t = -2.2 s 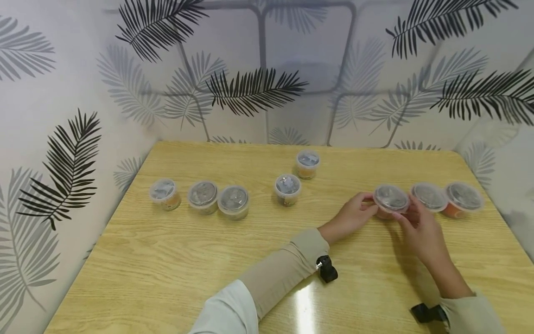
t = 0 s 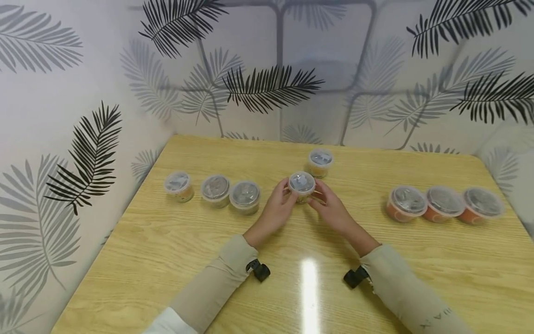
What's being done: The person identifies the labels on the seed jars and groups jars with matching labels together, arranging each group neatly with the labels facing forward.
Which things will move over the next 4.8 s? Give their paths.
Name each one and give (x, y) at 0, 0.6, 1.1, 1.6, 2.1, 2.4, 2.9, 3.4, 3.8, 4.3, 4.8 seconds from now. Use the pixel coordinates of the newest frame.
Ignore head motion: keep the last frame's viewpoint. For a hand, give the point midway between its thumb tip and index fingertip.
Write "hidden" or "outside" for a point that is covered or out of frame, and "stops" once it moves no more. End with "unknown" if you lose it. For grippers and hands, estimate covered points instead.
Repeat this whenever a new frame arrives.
small seed jar with yellow label: (301, 186) (301, 197) (303, 201) stops
left hand: (293, 182) (296, 182) (299, 186) (296, 192) (302, 187) (303, 187) (296, 187) (248, 176) (184, 180) (171, 178) (179, 182)
right hand: (306, 186) (310, 191) (311, 196) (311, 197) (310, 198) (310, 199) (318, 196) (292, 185) (250, 196) (197, 209) (196, 199)

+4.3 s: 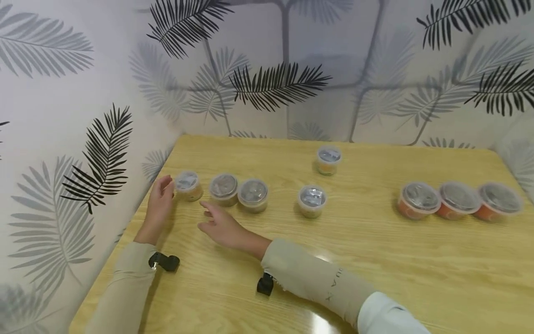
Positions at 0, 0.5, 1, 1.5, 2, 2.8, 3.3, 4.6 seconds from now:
small seed jar with yellow label: (189, 186) (190, 187) (187, 195) (190, 179) (257, 170) (335, 171) (349, 189) (345, 204)
left hand: (180, 178) (188, 181) (184, 190) (186, 177) (248, 169) (321, 172) (336, 188) (336, 209)
right hand: (206, 207) (205, 198) (200, 201) (208, 183) (271, 175) (343, 177) (354, 194) (349, 205)

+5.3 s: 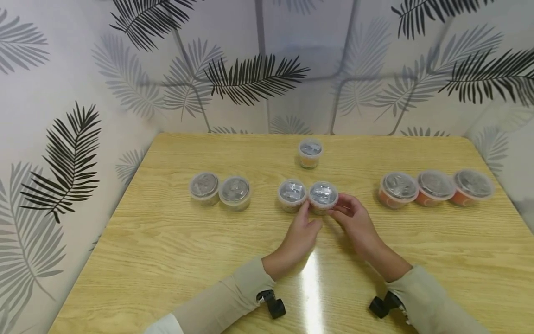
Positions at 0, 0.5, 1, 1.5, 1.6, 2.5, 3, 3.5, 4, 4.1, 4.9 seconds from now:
small seed jar with yellow label: (292, 195) (281, 195) (280, 199) stops
small seed jar with yellow label: (323, 198) (312, 198) stops
small seed jar with yellow label: (310, 154) (310, 154) (310, 154) (310, 154) (310, 154) (310, 154) (310, 154) (309, 154) (316, 150) (317, 148) (321, 147)
left hand: (313, 204) (302, 203) (296, 212) (277, 182) (278, 181) (292, 157) (297, 150) (301, 150) (306, 146) stops
right hand: (328, 201) (318, 199) (329, 195) (326, 191) (322, 192) (325, 166) (322, 155) (319, 156) (324, 151) (325, 149) (325, 146)

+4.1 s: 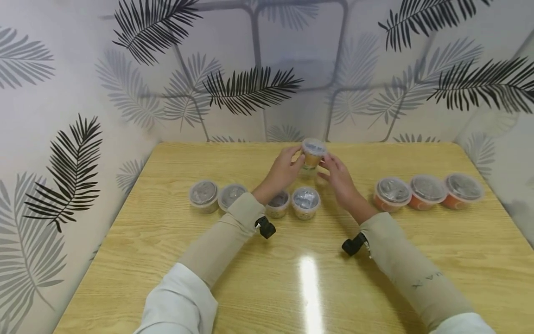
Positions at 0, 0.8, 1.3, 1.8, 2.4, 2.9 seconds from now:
small seed jar with yellow label: (312, 154) (316, 153) (320, 156) (339, 167) (351, 196) (341, 205)
left hand: (303, 151) (304, 151) (309, 153) (324, 170) (337, 204) (332, 210)
right hand: (320, 155) (320, 152) (322, 156) (336, 170) (344, 197) (337, 206)

